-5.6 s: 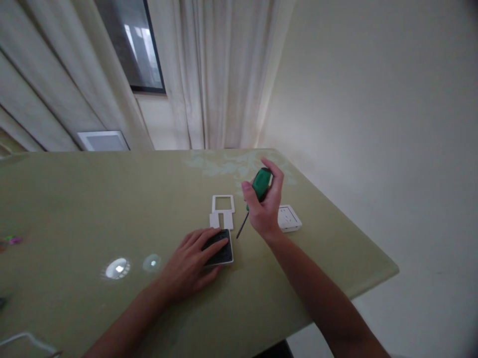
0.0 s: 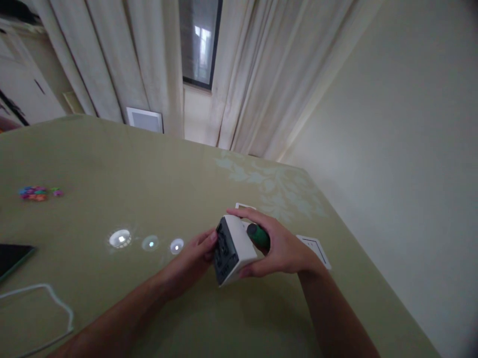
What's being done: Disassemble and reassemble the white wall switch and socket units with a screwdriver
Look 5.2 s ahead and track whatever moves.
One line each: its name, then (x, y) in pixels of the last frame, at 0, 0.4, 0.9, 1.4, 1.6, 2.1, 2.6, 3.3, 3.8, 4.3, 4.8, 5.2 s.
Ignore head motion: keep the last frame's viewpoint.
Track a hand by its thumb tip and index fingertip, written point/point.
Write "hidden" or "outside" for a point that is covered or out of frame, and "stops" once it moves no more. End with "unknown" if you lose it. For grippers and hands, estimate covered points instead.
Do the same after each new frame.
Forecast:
green-handled screwdriver: (260, 238) (245, 246) (237, 258) (233, 262) (233, 262) (233, 260) (233, 260) (234, 258) (240, 253) (224, 278) (251, 251) (244, 248)
white switch box with dark face: (233, 249) (216, 260) (212, 267) (213, 267) (213, 266) (214, 262) (214, 263) (215, 261) stops
right hand: (239, 279)/(229, 213) (233, 285)/(225, 240) (227, 295)/(227, 250) (224, 288)/(227, 257) (225, 288)/(227, 256) (225, 280)/(227, 250) (223, 281)/(228, 251) (224, 279)/(228, 248) (228, 277)/(231, 241) (214, 276)/(215, 260) (237, 249)/(229, 243) (236, 252)/(232, 253)

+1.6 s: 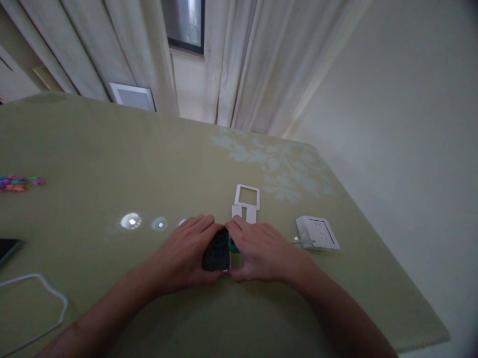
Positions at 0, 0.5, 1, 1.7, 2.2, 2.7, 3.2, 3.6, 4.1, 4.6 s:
green-handled screwdriver: (235, 246) (235, 244) (236, 243) (236, 241) (242, 236) (225, 265) (254, 236) (246, 232) (245, 236) (250, 236)
white switch box with dark face: (215, 250) (215, 245) (216, 246) (217, 244) (218, 245) (215, 247) (221, 247) (221, 243) (222, 240) (223, 237)
left hand: (218, 269)/(220, 242) (224, 264)/(222, 233) (222, 263)/(224, 232) (221, 260)/(225, 231) (226, 258)/(227, 220) (184, 204)/(220, 202) (218, 233)/(226, 207) (226, 260)/(232, 229) (225, 251)/(231, 221) (226, 245)/(230, 214)
right hand: (228, 271)/(229, 240) (227, 263)/(229, 234) (226, 264)/(230, 234) (227, 262)/(229, 231) (230, 260)/(232, 225) (214, 264)/(215, 247) (238, 235)/(229, 228) (238, 236)/(234, 237) (243, 238)/(236, 237) (248, 237)/(237, 234)

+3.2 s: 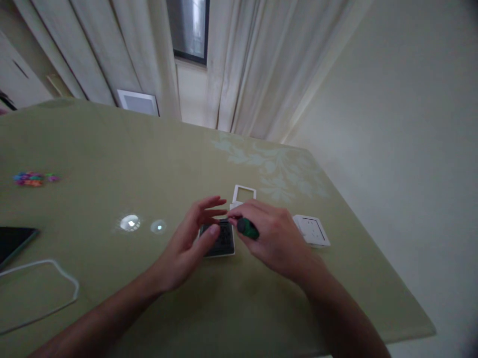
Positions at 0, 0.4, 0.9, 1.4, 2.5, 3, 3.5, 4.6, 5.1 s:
green-handled screwdriver: (249, 229) (243, 227) (241, 231) (246, 231) (232, 234) (237, 230) (238, 230) (242, 220) (298, 219)
white switch box with dark face: (219, 238) (219, 239) (220, 235) (221, 231) (218, 231) (221, 234) (223, 238) (222, 238) (225, 246)
left hand: (216, 223)/(224, 202) (223, 253)/(230, 225) (223, 245)/(228, 217) (224, 239)/(227, 210) (223, 235)/(225, 208) (225, 239)/(227, 213) (227, 243)/(229, 216) (226, 245)/(231, 220) (227, 261)/(238, 234)
right hand: (234, 228)/(227, 222) (235, 231)/(231, 231) (240, 233)/(233, 232) (244, 231)/(234, 229) (239, 227)/(230, 225) (233, 230)/(233, 228) (234, 232)/(233, 230) (230, 238)/(233, 224) (307, 189)/(306, 216)

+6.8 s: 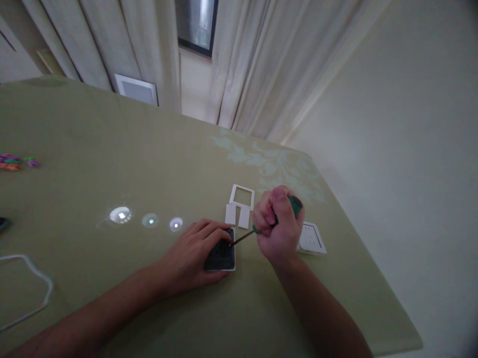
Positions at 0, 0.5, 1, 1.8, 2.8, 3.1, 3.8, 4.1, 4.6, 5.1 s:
green-handled screwdriver: (269, 222) (270, 219) (262, 225) (251, 228) (254, 219) (247, 223) (249, 223) (253, 219) (253, 215) (255, 215)
white switch box with dark face: (220, 250) (220, 250) (220, 251) (219, 245) (220, 242) (221, 241) (225, 239) stops
left hand: (222, 268)/(231, 245) (222, 268)/(232, 246) (222, 268)/(231, 245) (222, 262)/(229, 241) (223, 258)/(228, 237) (226, 255)/(229, 235) (228, 251)/(231, 231) stops
right hand: (274, 187)/(274, 210) (279, 178)/(278, 206) (274, 208)/(266, 198) (250, 227)/(239, 203) (242, 211)/(264, 210) (242, 217)/(255, 203) (243, 224)/(255, 205) (250, 228)/(254, 208) (251, 228)/(255, 204) (255, 226)/(258, 204)

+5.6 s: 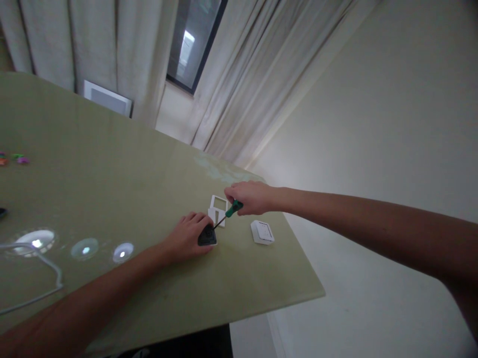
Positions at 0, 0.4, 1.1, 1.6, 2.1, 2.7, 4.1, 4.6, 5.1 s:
green-handled screwdriver: (232, 210) (232, 209) (229, 215) (231, 213) (227, 216) hidden (221, 221) stops
white switch box with dark face: (207, 235) (206, 234) (205, 234) (207, 234) (206, 235) (205, 232) (207, 249) (213, 245) (215, 241)
left hand: (208, 245)/(212, 228) (208, 245)/(212, 228) (208, 245)/(211, 228) (209, 244)/(212, 228) (208, 244)/(211, 227) (207, 242)/(211, 225) (203, 249)/(208, 232) (208, 245)/(212, 245) (208, 244)/(217, 236)
right hand: (233, 215)/(232, 203) (235, 215)/(235, 204) (232, 219)/(238, 214) (233, 221)/(233, 214) (232, 216)/(228, 214) unknown

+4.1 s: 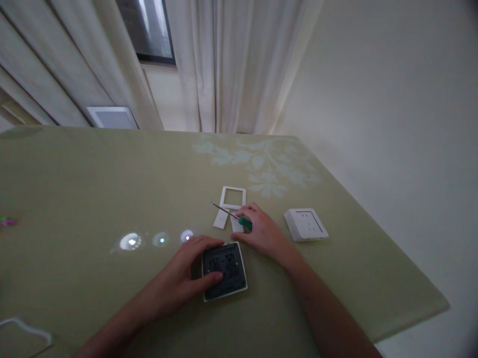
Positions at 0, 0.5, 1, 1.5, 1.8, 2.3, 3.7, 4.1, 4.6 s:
green-handled screwdriver: (241, 220) (239, 219) (238, 216) (236, 217) (237, 216) (241, 214) (224, 241) stops
white switch box with dark face: (224, 271) (226, 269) (229, 261) (228, 260) (224, 260) (226, 262) (221, 279) stops
white rectangular rocker cover: (237, 225) (237, 225) (235, 222) (232, 220) (233, 220) (235, 220) (213, 270) (210, 272) (208, 273)
left hand: (218, 272)/(223, 245) (217, 274)/(226, 268) (220, 269)/(231, 253) (223, 260)/(233, 245) (226, 258)/(227, 234) (235, 260)/(229, 239) (213, 260)/(214, 254) (210, 260)/(213, 257) (209, 259)/(215, 251)
right hand: (232, 236)/(234, 217) (230, 236)/(234, 220) (231, 230)/(232, 217) (230, 228)/(232, 216) (231, 226)/(232, 216) (234, 228)/(235, 215) (210, 262)/(216, 252) (207, 263)/(215, 251) (206, 264)/(216, 252)

